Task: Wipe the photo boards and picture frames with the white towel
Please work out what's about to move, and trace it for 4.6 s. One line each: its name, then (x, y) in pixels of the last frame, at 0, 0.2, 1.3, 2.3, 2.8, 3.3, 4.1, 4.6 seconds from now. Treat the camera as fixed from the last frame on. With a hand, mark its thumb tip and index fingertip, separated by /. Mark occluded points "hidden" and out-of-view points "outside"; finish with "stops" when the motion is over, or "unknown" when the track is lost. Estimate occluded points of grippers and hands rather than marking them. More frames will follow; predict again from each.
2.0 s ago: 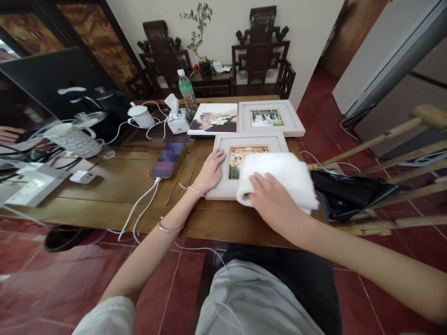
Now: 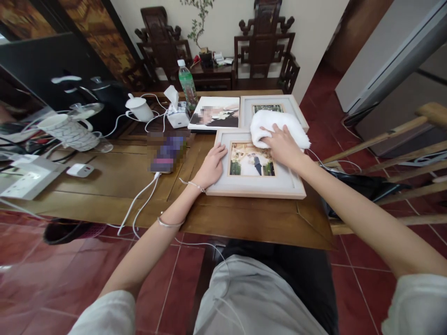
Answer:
folded white towel: (278, 130) (278, 141) (272, 139) (251, 134) (245, 179) (247, 153) (254, 128) (303, 136)
left hand: (219, 161)/(230, 151) (219, 161)/(230, 150) (226, 158)/(231, 150) (227, 150)/(227, 139) (214, 140)/(226, 139) (219, 145)/(223, 136) (219, 164)/(234, 155) (219, 165)/(234, 155)
right hand: (274, 147)/(258, 143) (273, 158)/(260, 157) (266, 153)/(251, 149) (236, 149)/(230, 147) (228, 198)/(226, 200) (228, 169)/(224, 167) (245, 141)/(236, 142) (296, 150)/(284, 151)

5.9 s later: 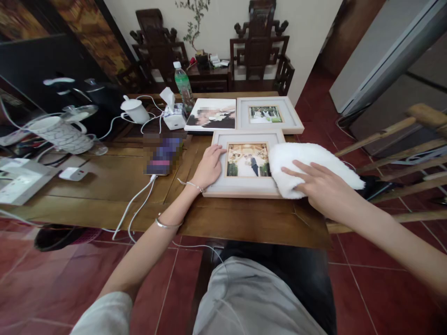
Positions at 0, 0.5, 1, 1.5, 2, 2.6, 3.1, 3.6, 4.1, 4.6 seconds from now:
folded white towel: (312, 170) (277, 172) (309, 175) (300, 147) (284, 137) (279, 168) (276, 137) (279, 179) (266, 132) (259, 180)
left hand: (216, 162)/(227, 152) (220, 159)/(228, 151) (223, 157)/(225, 149) (223, 157)/(226, 150) (224, 156)/(227, 150) (224, 156)/(227, 150) (224, 157)/(228, 150) stops
right hand: (310, 188)/(294, 191) (265, 188)/(253, 193) (297, 192)/(283, 196) (297, 161)/(281, 161) (272, 152)/(264, 153) (272, 185)/(258, 184) (265, 153)/(259, 153) (266, 196)/(255, 196) (257, 149)/(249, 147) (250, 198)/(240, 203)

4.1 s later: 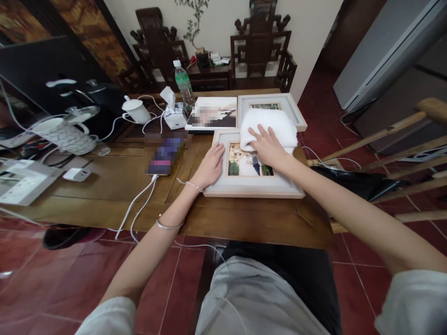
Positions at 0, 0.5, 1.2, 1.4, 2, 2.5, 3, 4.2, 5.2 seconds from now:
folded white towel: (268, 130) (261, 179) (252, 140) (265, 165) (285, 174) (241, 175) (248, 131) (311, 152) (309, 156)
left hand: (222, 158)/(228, 148) (222, 158)/(228, 148) (222, 157)/(229, 148) (222, 158)/(229, 148) (223, 157)/(228, 148) (216, 144)/(221, 141) (227, 154)/(224, 138) (216, 162)/(227, 149) (215, 162)/(226, 151)
right hand: (259, 147)/(251, 146) (252, 198)/(242, 202) (239, 156)/(233, 157) (260, 184)/(247, 187) (268, 193)/(259, 196) (222, 193)/(220, 197) (231, 144)/(226, 141) (299, 167)/(290, 171) (294, 172)/(287, 174)

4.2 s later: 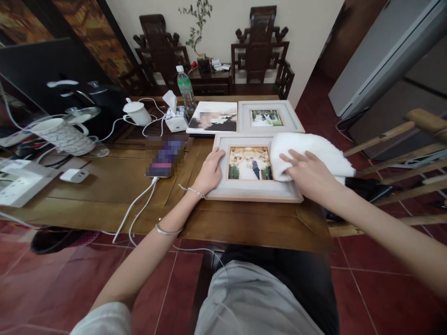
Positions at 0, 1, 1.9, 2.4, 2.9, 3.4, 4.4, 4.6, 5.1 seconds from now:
folded white towel: (309, 157) (307, 161) (259, 180) (313, 173) (279, 133) (294, 180) (281, 162) (289, 186) (273, 139)
right hand: (298, 172)/(289, 176) (293, 176)/(285, 178) (238, 195)/(237, 198) (306, 188)/(293, 193) (272, 145)/(264, 144) (282, 199)/(272, 200) (273, 182)/(263, 182) (282, 205)/(268, 209) (266, 156)/(254, 149)

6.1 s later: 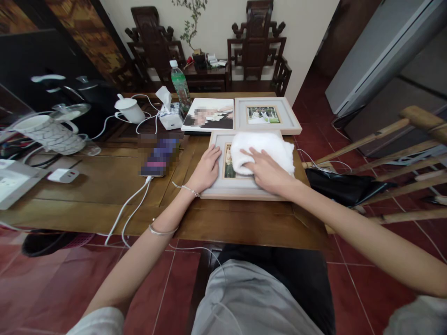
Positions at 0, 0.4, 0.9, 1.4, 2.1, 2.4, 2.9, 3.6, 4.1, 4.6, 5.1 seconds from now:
folded white towel: (262, 154) (256, 142) (257, 184) (245, 140) (240, 162) (239, 185) (274, 181) (241, 182) (274, 182) (283, 188) (289, 140)
left hand: (218, 162)/(225, 151) (218, 162)/(225, 152) (221, 157)/(226, 150) (221, 151)/(220, 140) (210, 145)/(218, 137) (219, 148)/(221, 142) (220, 155)/(222, 146) (217, 163)/(221, 144) (217, 161)/(221, 148) (221, 163)/(225, 151) (223, 163)/(225, 151)
right hand: (259, 171)/(241, 167) (249, 159)/(236, 156) (253, 204)/(237, 207) (231, 155)/(224, 150) (229, 184)/(221, 181) (223, 205)/(223, 209) (257, 200)/(250, 204) (222, 200)/(221, 205) (256, 199)/(249, 203) (255, 204)/(252, 205) (281, 155)/(268, 153)

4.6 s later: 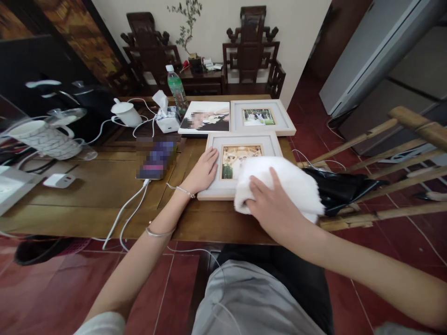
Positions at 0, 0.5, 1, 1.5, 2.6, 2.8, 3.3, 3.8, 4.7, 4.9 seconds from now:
folded white towel: (278, 187) (283, 141) (235, 130) (288, 133) (287, 140) (297, 160) (292, 176) (254, 161) (274, 168) (271, 185)
right hand: (252, 204)/(248, 205) (276, 155)/(263, 154) (224, 143)/(226, 148) (279, 144)/(274, 147) (280, 153)/(271, 152) (291, 176)/(280, 177) (280, 194)/(270, 194) (258, 177)/(240, 177) (267, 184)/(259, 187) (268, 202)/(254, 206)

